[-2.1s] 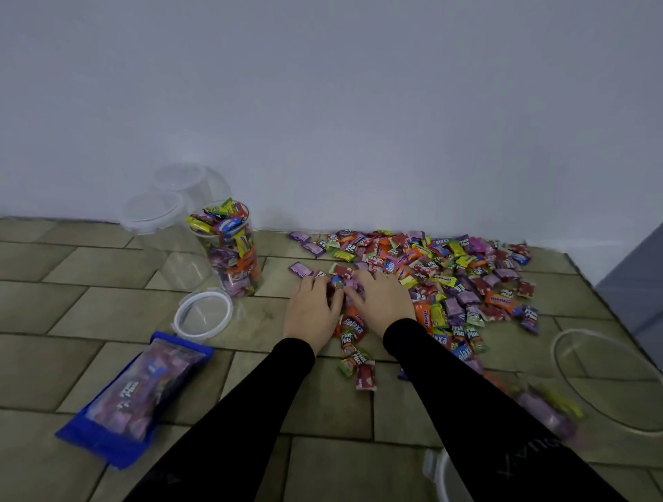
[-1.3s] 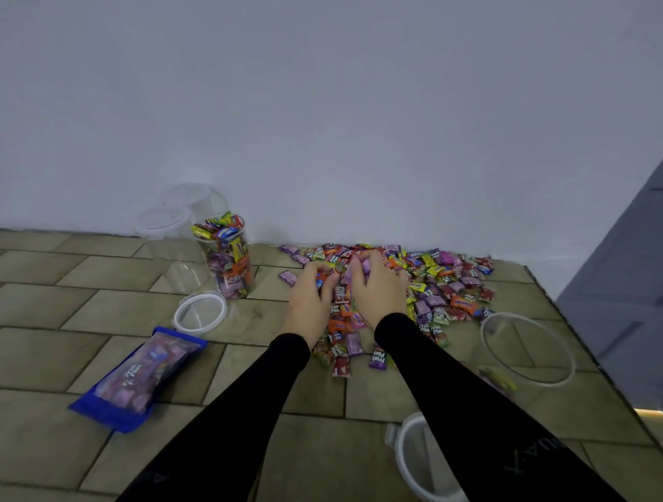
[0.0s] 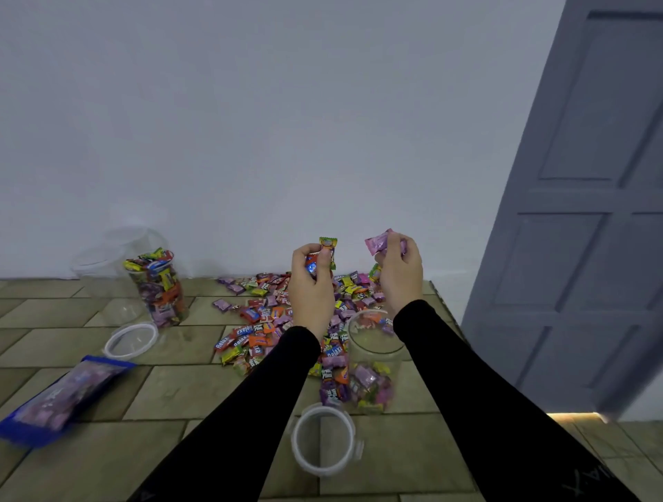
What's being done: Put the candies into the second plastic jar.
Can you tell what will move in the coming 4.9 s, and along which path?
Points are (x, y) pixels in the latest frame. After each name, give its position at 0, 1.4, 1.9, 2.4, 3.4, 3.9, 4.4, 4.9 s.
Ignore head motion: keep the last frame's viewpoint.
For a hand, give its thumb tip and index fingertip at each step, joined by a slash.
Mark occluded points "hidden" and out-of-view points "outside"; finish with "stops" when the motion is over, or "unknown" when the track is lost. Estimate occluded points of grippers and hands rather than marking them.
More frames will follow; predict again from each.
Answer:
handful of mixed candies with blue and green wrappers: (319, 259) (359, 291) (359, 298) (356, 307) hidden hidden hidden hidden
handful of candies with pink wrappers: (384, 246) (410, 271) (409, 272) (408, 272) (403, 272) (394, 276) (391, 278) (388, 279)
left hand: (323, 249)/(322, 248) (368, 276)/(371, 278) (368, 286)/(372, 301) (369, 303)/(362, 307) (345, 298)/(380, 316) (338, 304)/(382, 324) (346, 305)/(384, 326) (345, 305)/(384, 328)
right hand: (392, 232)/(383, 239) (424, 262)/(412, 263) (423, 264)/(410, 265) (422, 264)/(409, 265) (419, 262)/(407, 262) (405, 262)/(394, 270) (402, 264)/(393, 273) (397, 265)/(388, 272)

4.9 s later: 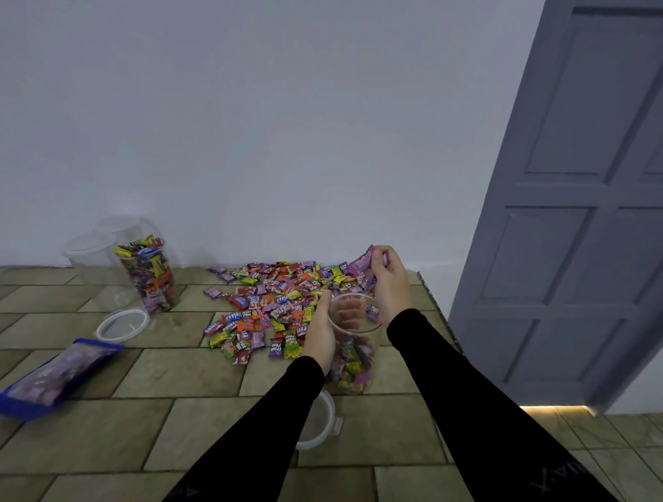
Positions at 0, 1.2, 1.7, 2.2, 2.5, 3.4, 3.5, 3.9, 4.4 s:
handful of candies with pink wrappers: (367, 264) (359, 293) hidden hidden hidden hidden hidden hidden hidden
handful of mixed candies with a yellow wrapper: hidden hidden hidden hidden hidden (343, 274) (343, 274) (339, 273) (334, 260)
handful of candies with red and green wrappers: hidden hidden hidden hidden hidden hidden hidden (357, 277) (354, 264)
left hand: (327, 290)/(364, 312) (330, 290)/(365, 308) (321, 283)/(352, 305) (341, 293)/(341, 291) (348, 273)/(342, 266) (347, 275)/(339, 270) (348, 274)/(338, 272) (340, 274)/(337, 270) (336, 260)/(334, 262)
right hand: (375, 250)/(366, 257) (356, 271)/(358, 272) (379, 250)/(375, 254) (359, 285)/(360, 284) (361, 274)/(366, 272) (352, 278)/(359, 273) (352, 277)/(358, 275) (351, 276)/(352, 275) (345, 255)/(344, 264)

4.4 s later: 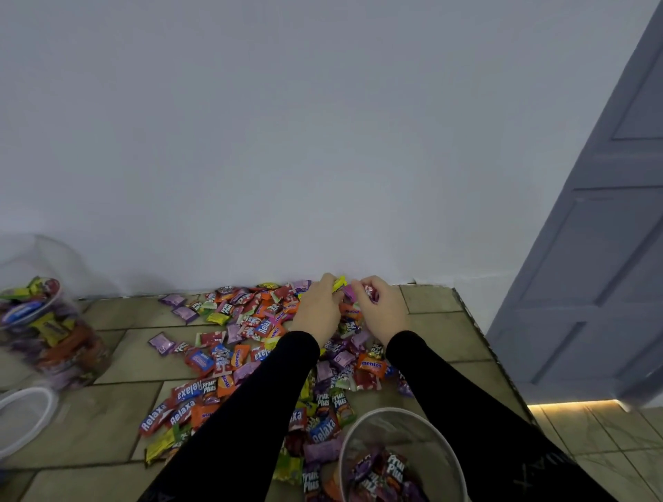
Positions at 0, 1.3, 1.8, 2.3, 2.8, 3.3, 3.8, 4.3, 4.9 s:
handful of mixed candies with a yellow wrapper: (338, 287) (296, 336) (338, 377) (350, 393) (358, 426) hidden hidden hidden hidden
handful of candies with red and green wrappers: (369, 293) (436, 308) (457, 341) (444, 339) (445, 341) (441, 344) (429, 359) (423, 378) (389, 453)
left hand: (342, 286)/(338, 290) (310, 320)/(324, 325) (358, 368)/(360, 343) (369, 386)/(379, 380) (390, 430)/(402, 410) (334, 413)/(391, 384) (333, 406)/(399, 408) (334, 405)/(394, 407) (337, 406)/(401, 422)
right hand: (354, 281)/(354, 294) (452, 282)/(444, 310) (482, 312)/(477, 341) (468, 312)/(457, 347) (472, 316)/(459, 350) (465, 318)/(457, 353) (434, 327)/(435, 351) (422, 363)/(427, 371) (406, 364)/(392, 388)

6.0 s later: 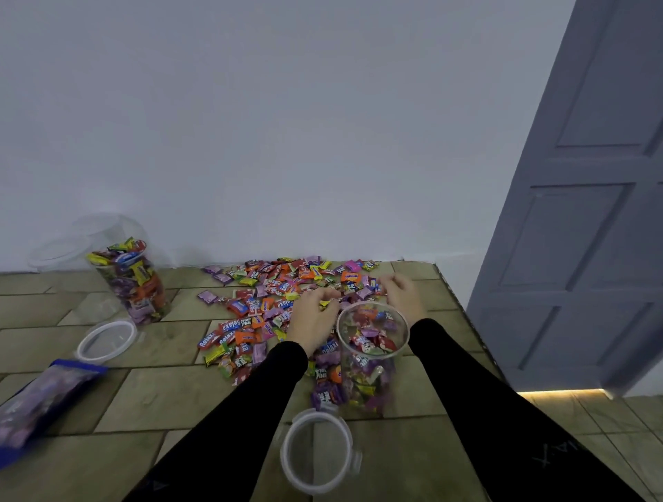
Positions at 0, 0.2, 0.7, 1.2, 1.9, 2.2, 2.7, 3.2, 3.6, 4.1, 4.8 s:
handful of candies with yellow and green wrappers: hidden hidden hidden (320, 283) (315, 275) (320, 254) (314, 252) (332, 274) (337, 281) (345, 287) hidden
handful of candies with purple and orange wrappers: hidden hidden (353, 283) (353, 280) (369, 257) (380, 247) (393, 246) (408, 262) (404, 265) (404, 267) (398, 267)
left hand: (339, 299)/(343, 299) (339, 303)/(329, 290) (339, 289)/(327, 275) (318, 284)/(319, 282) (316, 276)/(320, 274) (323, 248)/(326, 255) (311, 235)/(325, 260) (333, 250)/(345, 278) (343, 261)/(348, 292) (360, 275)/(362, 293) (323, 294)/(373, 308)
right hand: (381, 278)/(377, 289) (361, 297)/(360, 296) (346, 290)/(350, 273) (345, 277)/(345, 280) (353, 244)/(352, 258) (371, 222)/(365, 240) (400, 208)/(384, 226) (424, 231)/(404, 249) (417, 235)/(398, 255) (416, 236)/(397, 257) (398, 239)/(390, 257)

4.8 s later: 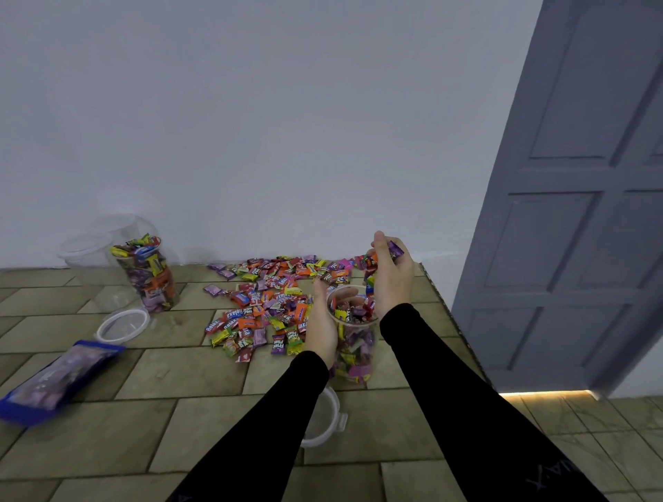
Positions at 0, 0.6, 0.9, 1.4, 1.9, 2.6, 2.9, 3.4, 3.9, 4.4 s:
handful of candies with purple and orange wrappers: (380, 258) (378, 261) (375, 265) (371, 264) (356, 265) (351, 309) (354, 309) hidden hidden hidden
left hand: (316, 281)/(360, 295) (320, 282)/(359, 298) (319, 279)/(360, 296) (319, 279)/(355, 297) (323, 273)/(358, 290) (324, 278)/(356, 291) (315, 277)/(347, 293) (337, 294)/(331, 292) (331, 294)/(329, 285) (334, 298)/(326, 277)
right hand: (379, 233)/(373, 247) (362, 250)/(365, 247) (362, 257)/(364, 250) (350, 256)/(344, 257) (341, 260)/(335, 262) (340, 299)/(340, 300) (337, 241)/(342, 253) (348, 284)/(351, 285) (339, 299)/(336, 281) (344, 289)/(332, 276)

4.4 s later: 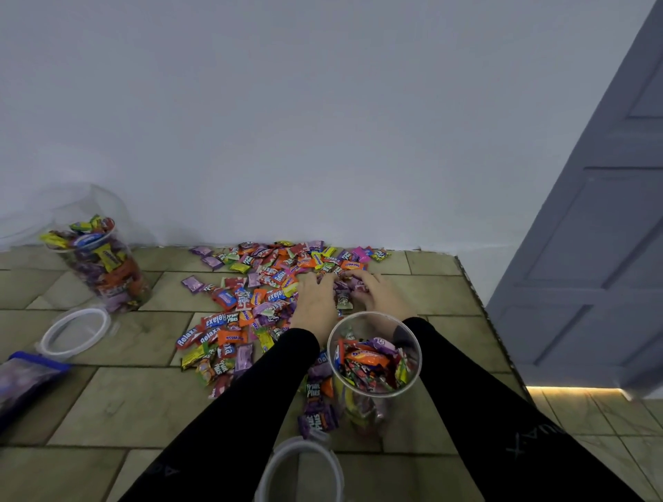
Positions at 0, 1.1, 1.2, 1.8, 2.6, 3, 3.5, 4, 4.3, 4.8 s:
handful of candies with purple wrappers: (329, 284) (343, 265) (343, 272) (340, 310) (369, 358) hidden hidden hidden hidden hidden
handful of candies with lilac and red wrappers: (356, 285) (423, 237) (436, 237) (439, 264) (427, 265) (397, 287) (390, 341) (383, 347) (372, 353) (369, 353)
left hand: (345, 303)/(335, 275) (346, 247)/(351, 251) (343, 253)/(349, 257) (353, 303)/(347, 300) (333, 295)/(352, 273) (308, 304)/(384, 322) (315, 304)/(379, 328) (316, 303)/(372, 316) (325, 306)/(352, 300) (320, 308)/(358, 303)
right hand: (358, 292)/(343, 274) (415, 238)/(413, 217) (425, 237)/(428, 213) (431, 258)/(438, 238) (421, 257)/(427, 238) (390, 277)/(393, 260) (378, 346)/(387, 349) (381, 333)/(376, 315) (363, 358)/(348, 320) (366, 352)/(337, 322)

